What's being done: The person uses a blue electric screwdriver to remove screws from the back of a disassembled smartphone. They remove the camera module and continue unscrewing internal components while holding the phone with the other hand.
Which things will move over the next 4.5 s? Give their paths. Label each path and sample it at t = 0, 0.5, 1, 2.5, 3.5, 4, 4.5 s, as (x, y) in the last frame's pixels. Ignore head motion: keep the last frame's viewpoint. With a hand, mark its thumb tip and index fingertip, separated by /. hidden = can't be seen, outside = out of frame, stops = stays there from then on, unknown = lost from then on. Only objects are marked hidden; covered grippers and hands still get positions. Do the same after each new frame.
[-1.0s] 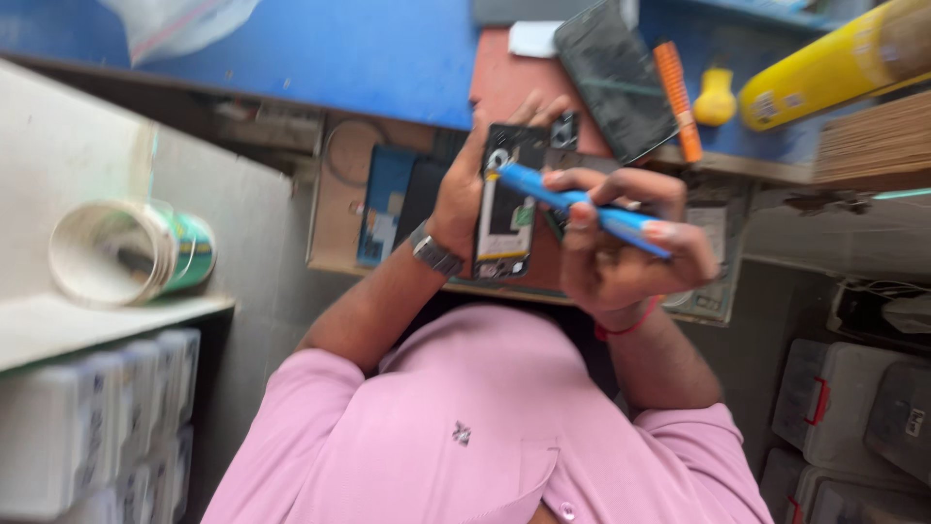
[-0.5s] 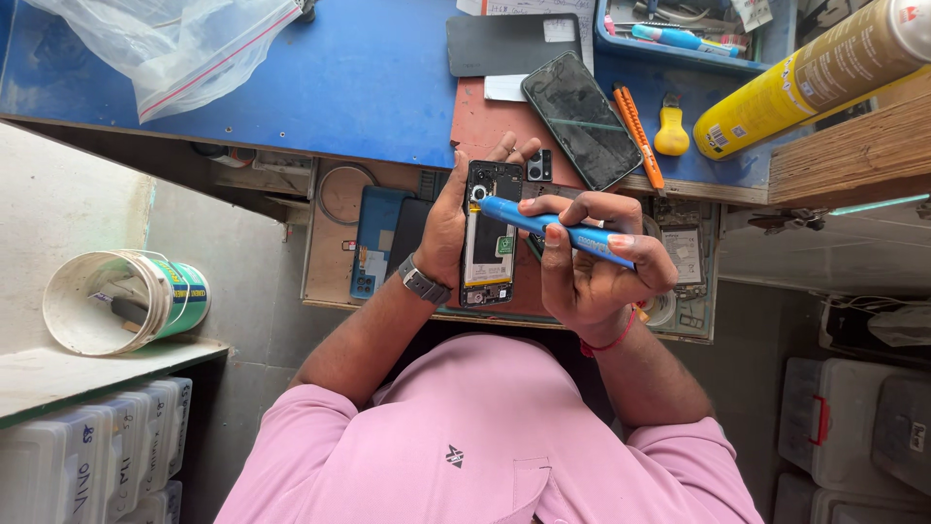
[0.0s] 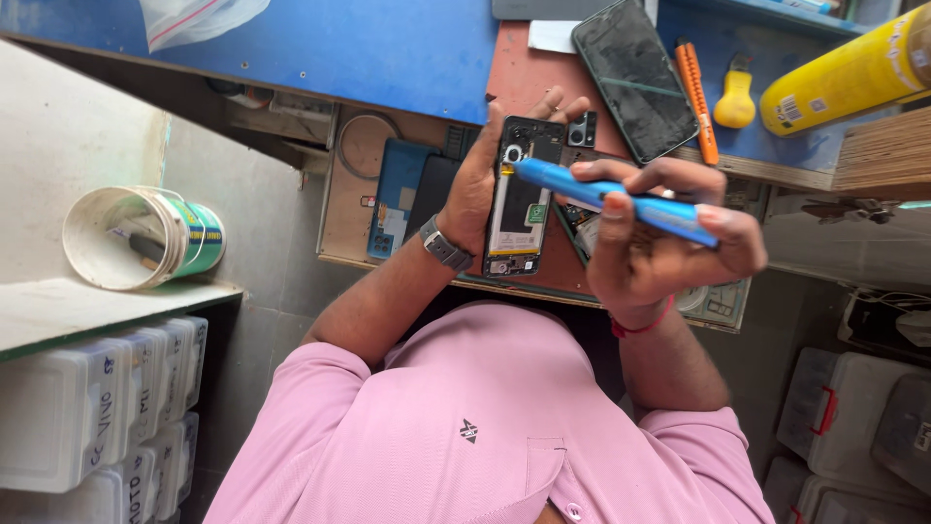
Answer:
blue electric screwdriver: (611, 199) (650, 148) (710, 199) (767, 203) (726, 247) (658, 273) (653, 257)
disassembled black smartphone with exposed battery: (522, 196) (520, 199) (520, 200) (514, 267) (527, 251) (534, 266) (526, 261)
left hand: (487, 107)/(560, 92) (488, 105)/(564, 87) (483, 108)/(563, 94) (520, 247)/(565, 192) (535, 217)/(567, 174) (549, 236)/(573, 168) (551, 227)/(563, 193)
right hand: (623, 200)/(705, 208) (659, 146)/(736, 157) (725, 204)/(822, 229) (737, 187)/(786, 172) (741, 247)/(899, 272) (659, 282)/(775, 319) (646, 263)/(738, 287)

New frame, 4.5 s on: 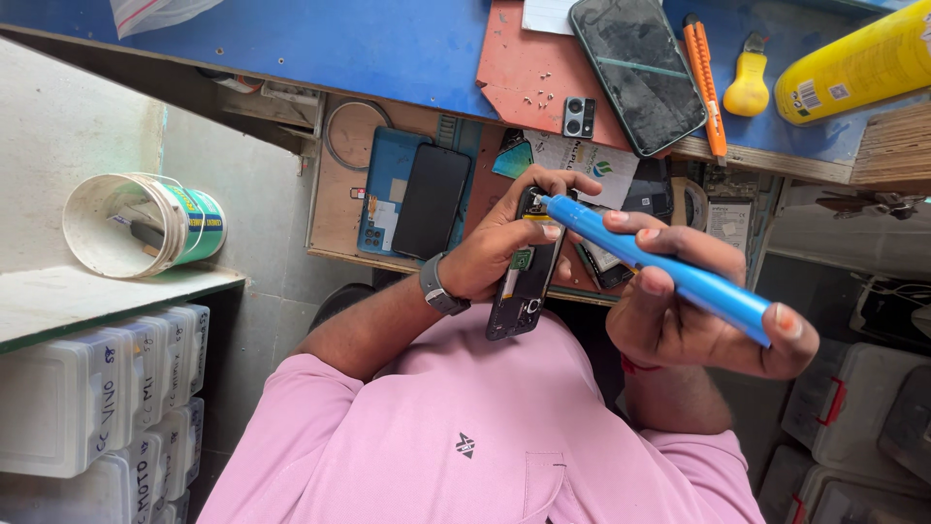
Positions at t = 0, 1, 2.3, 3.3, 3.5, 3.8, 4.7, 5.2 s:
blue electric screwdriver: (659, 269) (681, 237) (651, 204) (655, 207) (673, 185) (678, 173) (650, 167) (678, 146)
disassembled black smartphone with exposed battery: (527, 263) (526, 247) (505, 230) (506, 228) (502, 226) (503, 222) (496, 212) (496, 208)
left hand: (553, 228)/(567, 192) (539, 202)/(578, 163) (507, 179)/(553, 106) (510, 177)/(567, 128) (512, 179)/(567, 135) (511, 167)/(548, 129) (507, 171)/(542, 123) (498, 161)/(530, 70)
right hand: (651, 274)/(752, 306) (674, 242)/(802, 265) (655, 214)/(785, 226) (659, 207)/(782, 218) (675, 185)/(806, 194) (677, 167)/(801, 173) (650, 160)/(783, 155) (688, 148)/(827, 162)

